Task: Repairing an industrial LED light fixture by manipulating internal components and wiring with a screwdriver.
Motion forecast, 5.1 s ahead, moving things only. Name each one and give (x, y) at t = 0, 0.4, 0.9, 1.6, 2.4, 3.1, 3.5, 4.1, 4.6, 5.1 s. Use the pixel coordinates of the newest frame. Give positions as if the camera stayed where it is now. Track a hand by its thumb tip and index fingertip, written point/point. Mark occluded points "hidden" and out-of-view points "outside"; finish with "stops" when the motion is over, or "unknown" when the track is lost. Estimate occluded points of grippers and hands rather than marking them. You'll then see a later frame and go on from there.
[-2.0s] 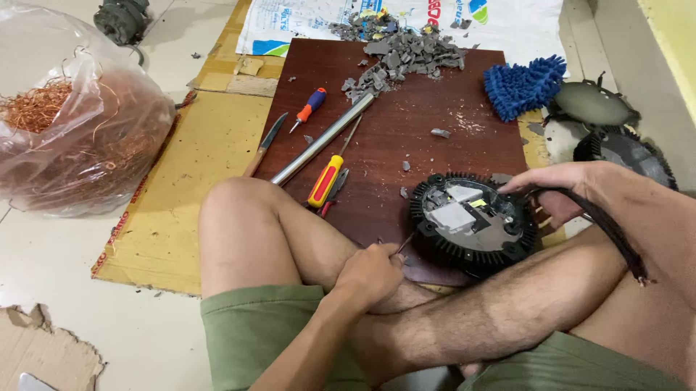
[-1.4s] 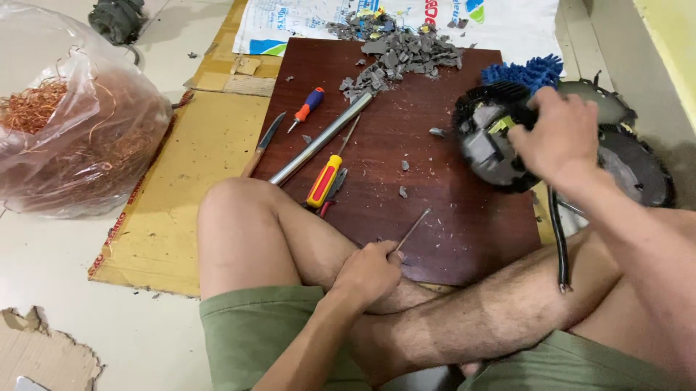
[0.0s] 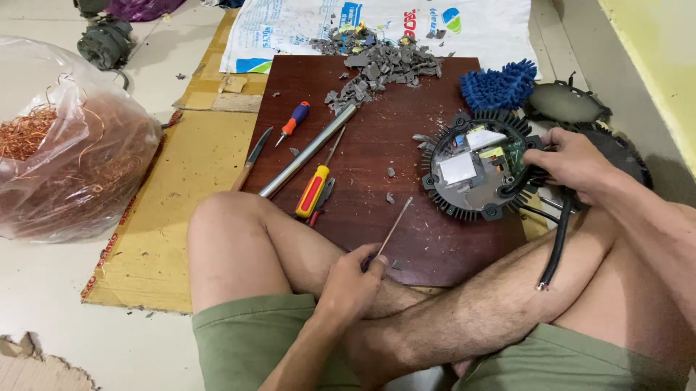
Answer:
round black finned LED fixture with exposed circuitry and cables: (478, 165) (471, 175) (465, 165) (457, 168) (449, 169) (445, 186) (441, 202) (440, 198) stops
long screwdriver with black handle: (384, 244) (384, 242) (385, 244) (380, 243) (375, 244) (373, 229) (380, 230) (390, 231) (399, 231) (399, 235)
small blue electronic component: (460, 139) (445, 151) (441, 147) (429, 160) (419, 173) (423, 208) (429, 229) (428, 233) stops
left hand: (381, 257)/(385, 249) (379, 257)/(381, 247) (381, 258)/(384, 249) (377, 256)/(381, 251) (373, 255)/(374, 247) (370, 241)/(380, 231) (382, 239)/(386, 241) (441, 255)/(444, 255) (383, 231)/(383, 237) (445, 230)/(442, 232)
right hand: (524, 156)/(535, 155) (512, 163)/(527, 158) (496, 157)/(502, 149) (499, 157)/(504, 160) (503, 203)/(455, 169) (448, 181)/(476, 164) (461, 167)/(478, 166) (461, 157)/(471, 171) stops

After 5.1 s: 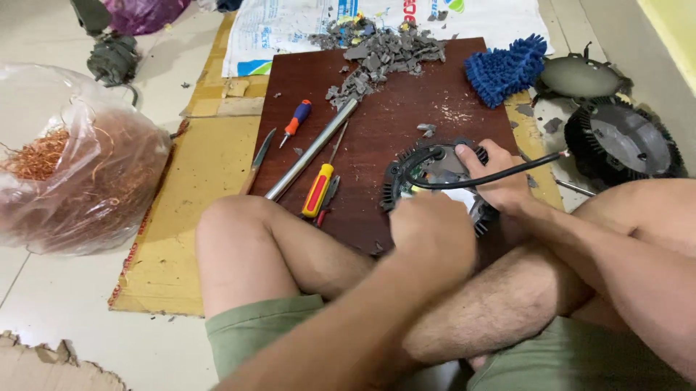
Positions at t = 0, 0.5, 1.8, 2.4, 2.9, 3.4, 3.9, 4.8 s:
left hand: (449, 225)/(447, 227) (394, 235)/(403, 236) (393, 250)/(398, 249) (387, 266)/(392, 263) (392, 263)/(400, 265) (380, 246)/(386, 247) (384, 248)/(387, 252) (392, 254)/(399, 255)

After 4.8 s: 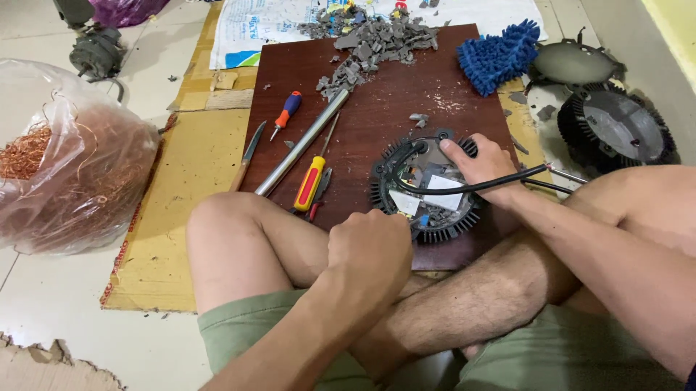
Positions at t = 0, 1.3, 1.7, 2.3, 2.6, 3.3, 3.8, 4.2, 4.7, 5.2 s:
left hand: (381, 246)/(389, 247) (388, 245)/(393, 245) (410, 211)/(408, 214) (444, 236)/(443, 239) (376, 209)/(375, 211) (386, 191)/(390, 200) (368, 213)/(375, 214) (388, 219)/(391, 225) (369, 218)/(376, 219) (407, 228)/(396, 209)

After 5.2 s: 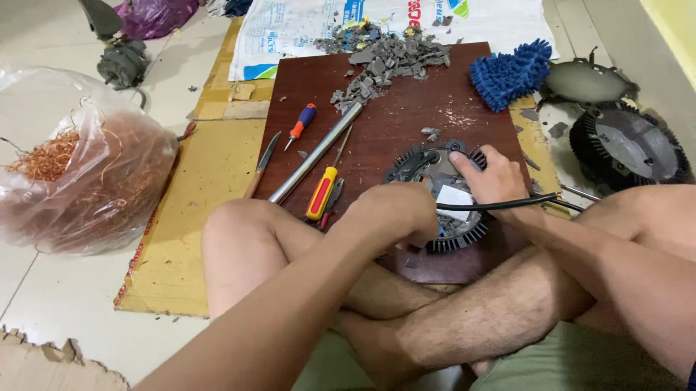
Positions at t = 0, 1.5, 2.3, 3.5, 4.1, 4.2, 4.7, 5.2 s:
long screwdriver with black handle: hidden (359, 239) (367, 233) (394, 236) (394, 228) (394, 227) (394, 221) (377, 221)
small blue electronic component: (440, 229) hidden hidden (646, 158) stops
left hand: (419, 240)/(408, 222) (358, 240)/(363, 227) (364, 242)/(369, 233) (376, 251)/(386, 249) (423, 253)/(427, 254) (419, 234)/(419, 237) (377, 218)/(392, 223) (368, 223)/(377, 216)
right hand: (456, 153)/(473, 164) (427, 253)/(422, 235) (439, 233)/(431, 224) (437, 182)/(469, 151) (444, 178)/(471, 150) (442, 178)/(469, 154) (440, 173)/(468, 148) (438, 173)/(463, 147)

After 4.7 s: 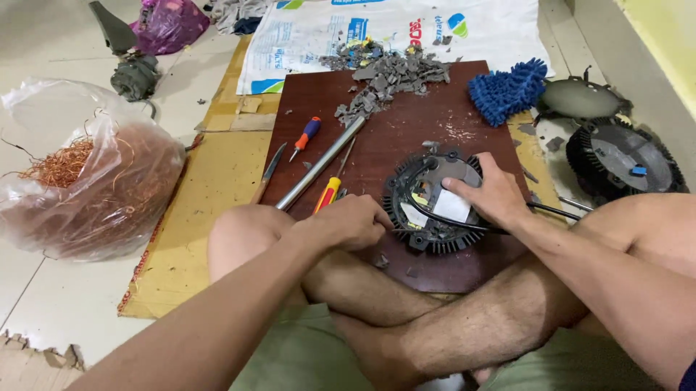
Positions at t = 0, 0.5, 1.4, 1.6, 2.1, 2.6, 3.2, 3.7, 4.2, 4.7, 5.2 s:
long screwdriver with black handle: (396, 229) (379, 230) hidden hidden (396, 230) (395, 229) (393, 228) (392, 226) (397, 234) (402, 243) (363, 249)
left hand: (379, 226)/(394, 232) (371, 232)/(379, 225) (387, 254)/(385, 251) (408, 261)/(411, 264) (375, 234)/(387, 234) (414, 249)/(417, 252) (382, 230)/(387, 229) (385, 225)/(376, 236) (421, 201)/(427, 218) (392, 245)/(388, 250) (359, 250)/(367, 239)
right hand: (440, 184)/(467, 160) (438, 184)/(462, 160) (441, 181)/(464, 160) (442, 183)/(465, 159) (440, 182)/(465, 161) (442, 183)/(466, 163) (441, 182)/(464, 161) (440, 180)/(465, 160) (441, 181)/(465, 161) (459, 170)/(466, 155) (443, 233)/(441, 243)

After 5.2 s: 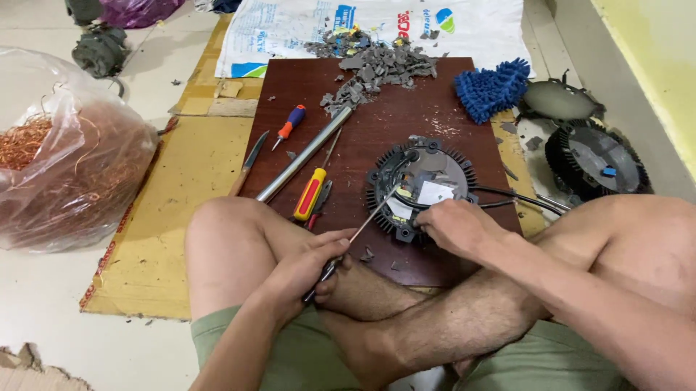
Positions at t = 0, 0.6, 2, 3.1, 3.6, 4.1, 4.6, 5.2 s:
long screwdriver with black handle: (351, 241) (351, 239) hidden (383, 243) (382, 245) hidden hidden (382, 205)
left hand: (347, 243)/(355, 231) (348, 242)/(357, 234) (385, 236)/(388, 242) (377, 246)/(387, 242) (373, 259)/(369, 257) (370, 255)/(377, 249) (399, 217)/(404, 225) (375, 205)/(385, 200)
right hand: (429, 227)/(426, 237) (429, 223)/(427, 226) (443, 220)/(440, 213) (443, 226)/(436, 224) (534, 129)/(528, 138) (458, 158)/(478, 167) (447, 164)/(459, 163) (446, 164)/(455, 164)

